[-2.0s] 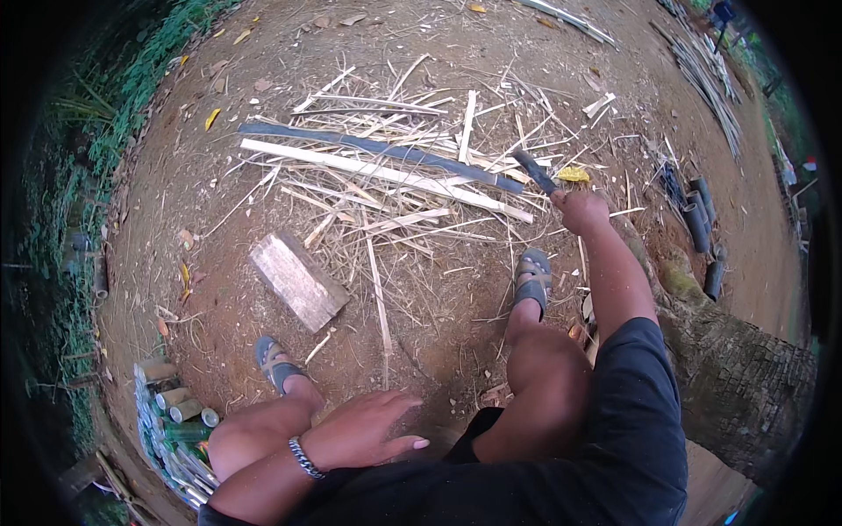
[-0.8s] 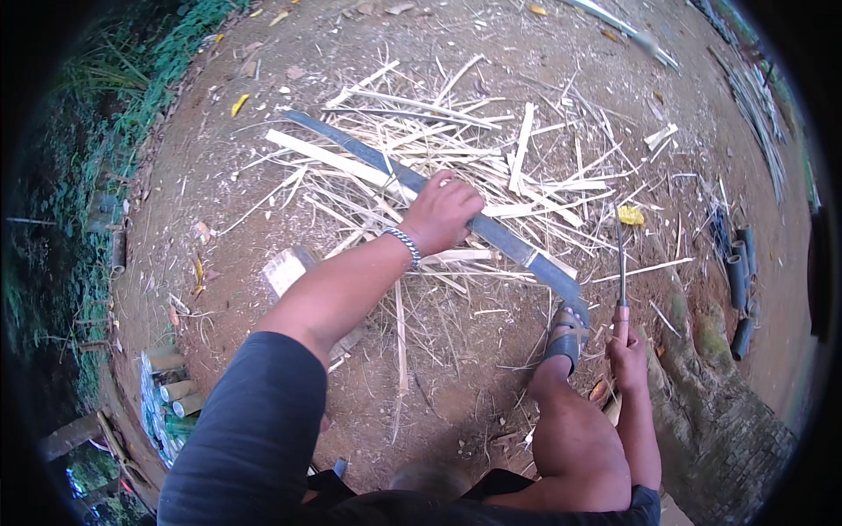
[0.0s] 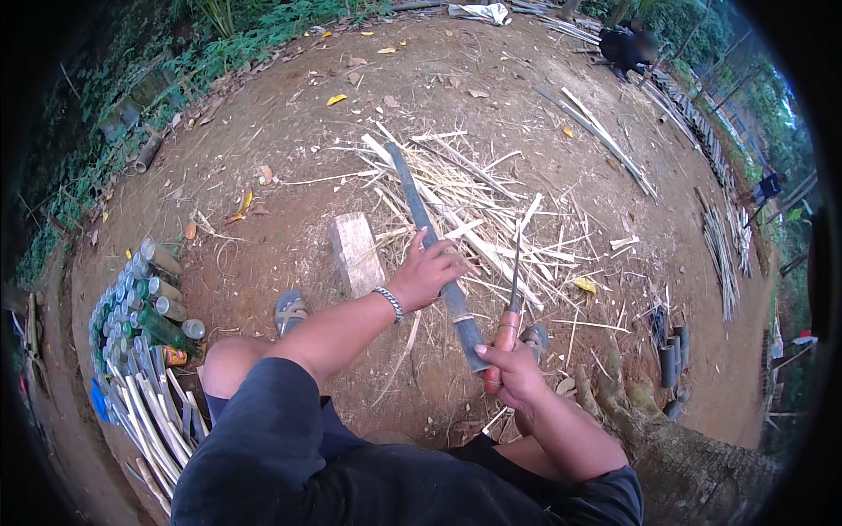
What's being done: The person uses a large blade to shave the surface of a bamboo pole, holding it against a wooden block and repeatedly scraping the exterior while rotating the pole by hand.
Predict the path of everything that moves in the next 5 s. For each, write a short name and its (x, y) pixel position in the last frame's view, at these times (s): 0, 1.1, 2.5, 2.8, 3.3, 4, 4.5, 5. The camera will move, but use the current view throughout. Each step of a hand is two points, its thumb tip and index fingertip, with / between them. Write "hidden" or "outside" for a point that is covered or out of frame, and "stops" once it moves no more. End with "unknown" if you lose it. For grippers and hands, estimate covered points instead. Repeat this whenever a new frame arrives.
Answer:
split bamboo strip with dark skin: (429, 239) (365, 328) (327, 386) (349, 398) (363, 397) (366, 389) (368, 385) (360, 381)
machete with reddish wooden handle: (513, 300) (437, 333) (401, 323) (271, 369) (263, 390) (271, 371) (290, 349) (284, 366)
left hand: (439, 278)/(465, 262) (358, 369)/(365, 365) (269, 394)/(280, 363) (291, 406)/(298, 400) (304, 423)/(311, 411) (310, 423)/(321, 416) (309, 419)/(322, 416) (302, 420)/(316, 428)
right hand: (479, 347)/(486, 341) (398, 391)/(412, 366) (402, 401)/(415, 383) (351, 425)/(358, 405) (355, 411)/(357, 397) (358, 409)/(361, 396) (357, 415)/(357, 398) (355, 417)/(355, 404)

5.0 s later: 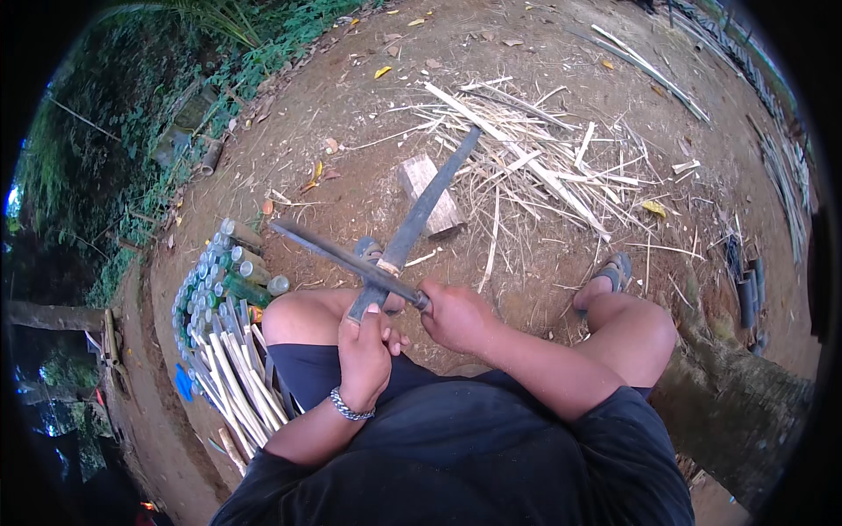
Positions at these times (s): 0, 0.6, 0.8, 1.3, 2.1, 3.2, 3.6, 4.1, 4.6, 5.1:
split bamboo strip with dark skin: (417, 218) (413, 220) (413, 216) (360, 200) (376, 184) (366, 187) (366, 186) (360, 175) (227, 175) (222, 159)
machete with reddish wooden handle: (358, 266) (376, 255) (384, 247) (496, 221) (448, 172) (421, 191) (429, 191) (508, 204) (508, 214) (454, 205)
left hand: (372, 305)/(386, 313) (367, 303)/(378, 320) (356, 305)/(368, 321) (165, 272)/(176, 234) (148, 278)/(186, 263) (169, 266)/(200, 257) (168, 267)/(197, 254) (152, 262)/(183, 228) unknown
right hand: (428, 313)/(427, 300) (436, 307)/(437, 293) (448, 293)/(452, 281) (494, 252)/(495, 252) (454, 206)/(456, 203) (449, 222)/(452, 217) (444, 231)/(450, 222) (500, 230)/(507, 229) (501, 245)/(506, 245) (465, 252)/(472, 243)

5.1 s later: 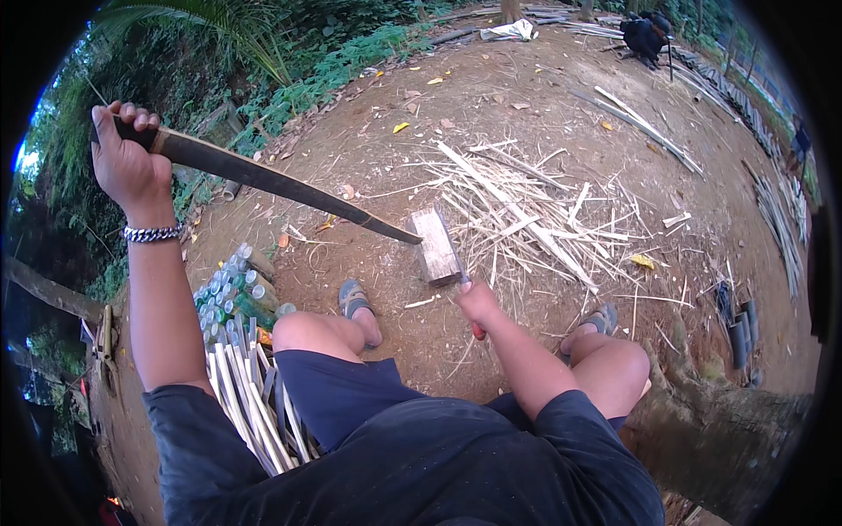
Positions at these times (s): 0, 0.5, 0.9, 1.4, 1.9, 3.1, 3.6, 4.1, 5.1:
split bamboo strip with dark skin: (276, 183) (290, 165) (294, 171) (284, 223) (301, 297) (335, 269) (309, 257) (325, 236) (302, 266)
machete with reddish wooden handle: (454, 252) (440, 242) (431, 244) (351, 220) (275, 294) (428, 251) (380, 248) (460, 258) (263, 270)
left hand: (98, 113)/(118, 106) (110, 85)/(131, 83) (92, 116)/(121, 93) (58, 248)/(101, 224) (119, 433)/(144, 404) (105, 407)/(128, 390) (89, 261)/(89, 280) (127, 199)/(109, 207) (87, 368)/(114, 328)
right hand: (460, 294)/(467, 287) (444, 285)/(451, 278) (433, 286)/(438, 280) (390, 287)/(393, 277) (371, 336)/(375, 327) (443, 293)/(443, 285) (430, 285)/(431, 280) (465, 290)/(470, 291) (356, 311)/(360, 302)

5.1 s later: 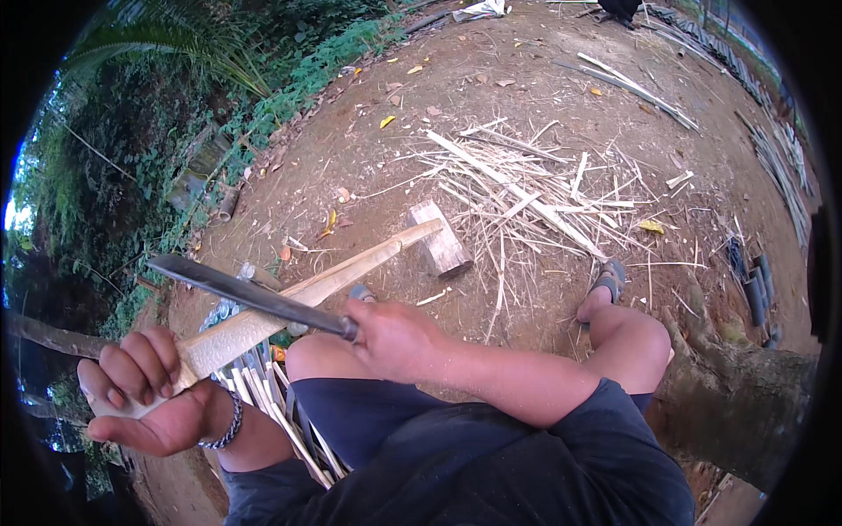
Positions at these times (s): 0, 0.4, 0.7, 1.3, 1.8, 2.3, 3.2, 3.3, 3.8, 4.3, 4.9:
split bamboo strip with dark skin: (296, 299) (300, 313) (303, 294) (320, 252) (315, 246) (270, 238) (265, 314) (273, 309) (295, 324) (340, 303) (384, 213)
machete with reddish wooden handle: (263, 299) (319, 286) (350, 271) (381, 241) (457, 241) (451, 229) (318, 181) (326, 249) (290, 280) (384, 253) (388, 213)
left hand: (101, 444)/(118, 397) (117, 469)/(138, 429) (98, 434)/(124, 409) (59, 331)/(73, 339) (58, 288)/(77, 287) (57, 305)/(82, 275) (104, 422)/(152, 389) (105, 423)/(153, 389) (146, 456)/(194, 415) (175, 430)/(236, 382) (182, 270)/(264, 247)
right hand: (366, 327)/(369, 316) (401, 322)/(406, 313) (427, 299)/(429, 293) (431, 276)/(431, 267) (472, 273)/(476, 272) (452, 271)/(453, 270) (367, 327)/(375, 311) (378, 334)/(388, 318) (367, 355)/(373, 335) (426, 326)/(428, 312) (430, 288)/(431, 276)

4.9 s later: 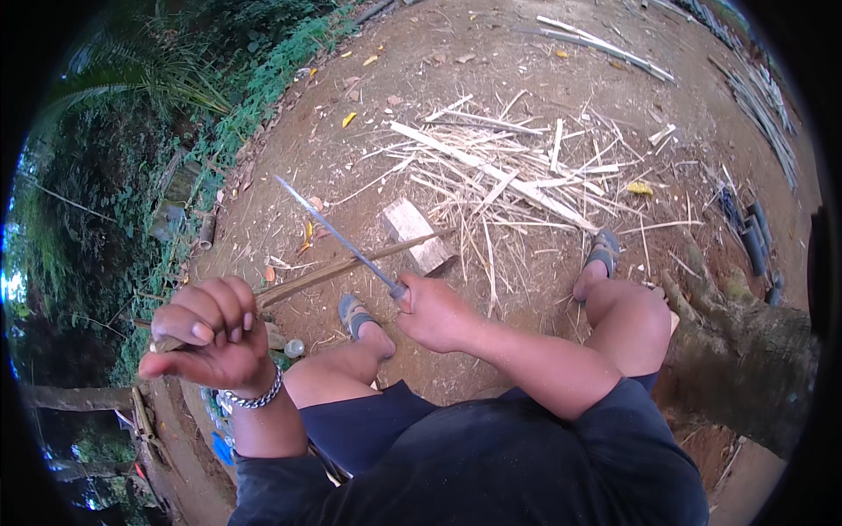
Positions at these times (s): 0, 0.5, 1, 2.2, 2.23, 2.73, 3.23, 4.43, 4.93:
split bamboo strip with dark skin: (322, 274) (343, 266) (342, 248) (335, 200) (336, 198) (319, 207) (316, 242) (340, 244) (336, 248)
machete with reddish wooden handle: (346, 242) (372, 248) (360, 245) (478, 259) (481, 260) (442, 240) (340, 236) (435, 230) (431, 229)
left hand: (143, 390)/(208, 345) (150, 401)/(218, 353) (121, 358)/(181, 322) (102, 158)/(138, 164) (101, 156)/(140, 160) (109, 201)/(149, 183) (110, 300)/(154, 263) (106, 309)/(149, 288) (91, 288)/(130, 273)
right hand: (404, 314)/(405, 300) (424, 311)/(423, 294) (432, 294)/(432, 286) (486, 287)/(486, 284) (493, 289)/(491, 286) (442, 279)/(444, 280) (392, 289)/(394, 280) (458, 262)/(459, 263) (453, 262)/(455, 259)

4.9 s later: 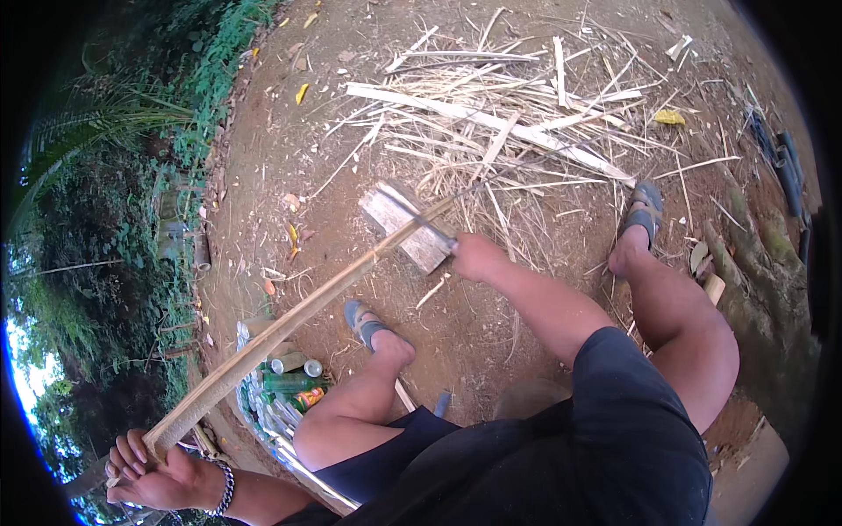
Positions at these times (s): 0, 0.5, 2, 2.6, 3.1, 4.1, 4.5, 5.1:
split bamboo strip with dark skin: (300, 313) (301, 308) (303, 380) (299, 333) (299, 313) (280, 398) (278, 410) (292, 390)
machete with reddish wooden handle: (422, 220) (439, 222) (369, 275) (412, 246) (493, 222) (285, 368) (311, 345) (428, 243)
left hand: (109, 496)/(122, 473) (97, 480)/(118, 464) outside (120, 498)/(147, 503) (104, 468)/(131, 476) outside/(160, 498) outside/(171, 516) outside/(168, 505)
right hand: (458, 258)/(460, 250) (486, 261)/(488, 255) (426, 323)/(426, 305) (459, 285)/(458, 274) (506, 256)/(510, 256) (378, 394)/(373, 374) (394, 361)/(390, 345) (469, 289)/(471, 281)

